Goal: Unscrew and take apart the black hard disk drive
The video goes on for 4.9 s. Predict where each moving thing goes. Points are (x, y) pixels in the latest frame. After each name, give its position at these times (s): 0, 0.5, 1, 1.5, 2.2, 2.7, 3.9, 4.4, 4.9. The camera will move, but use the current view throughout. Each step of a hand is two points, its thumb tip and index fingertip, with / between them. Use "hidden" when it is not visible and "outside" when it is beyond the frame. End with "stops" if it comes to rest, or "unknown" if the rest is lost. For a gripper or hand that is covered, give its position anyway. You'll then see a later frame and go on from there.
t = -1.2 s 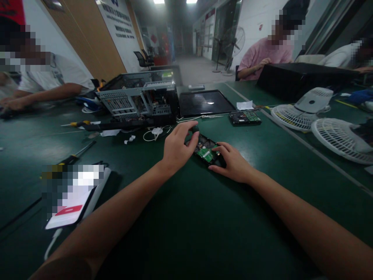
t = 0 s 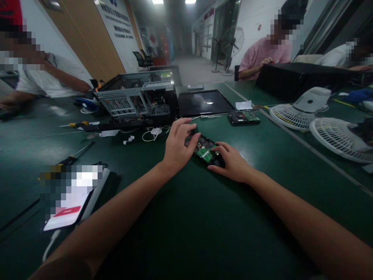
left hand: (197, 135)/(196, 127) (201, 136)/(196, 129) (191, 130)/(196, 123) (198, 134)/(195, 124) (198, 134)/(196, 125) (194, 132)/(196, 124) (198, 133)/(193, 127) stops

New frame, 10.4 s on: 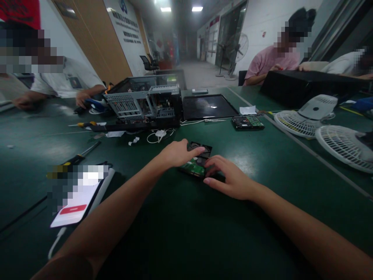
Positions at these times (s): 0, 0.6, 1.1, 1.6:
black hard disk drive with green circuit board: (196, 160) (204, 159) (210, 166) (217, 173)
screwdriver with dark green handle: (180, 150) (172, 157) (177, 151) (182, 152)
left hand: (202, 149)/(187, 148) (205, 173)/(198, 144) (209, 181)/(212, 145) (210, 188)/(221, 155)
right hand: (207, 178)/(205, 168) (219, 152)/(218, 155) (234, 140)/(220, 156) (226, 148)/(212, 177)

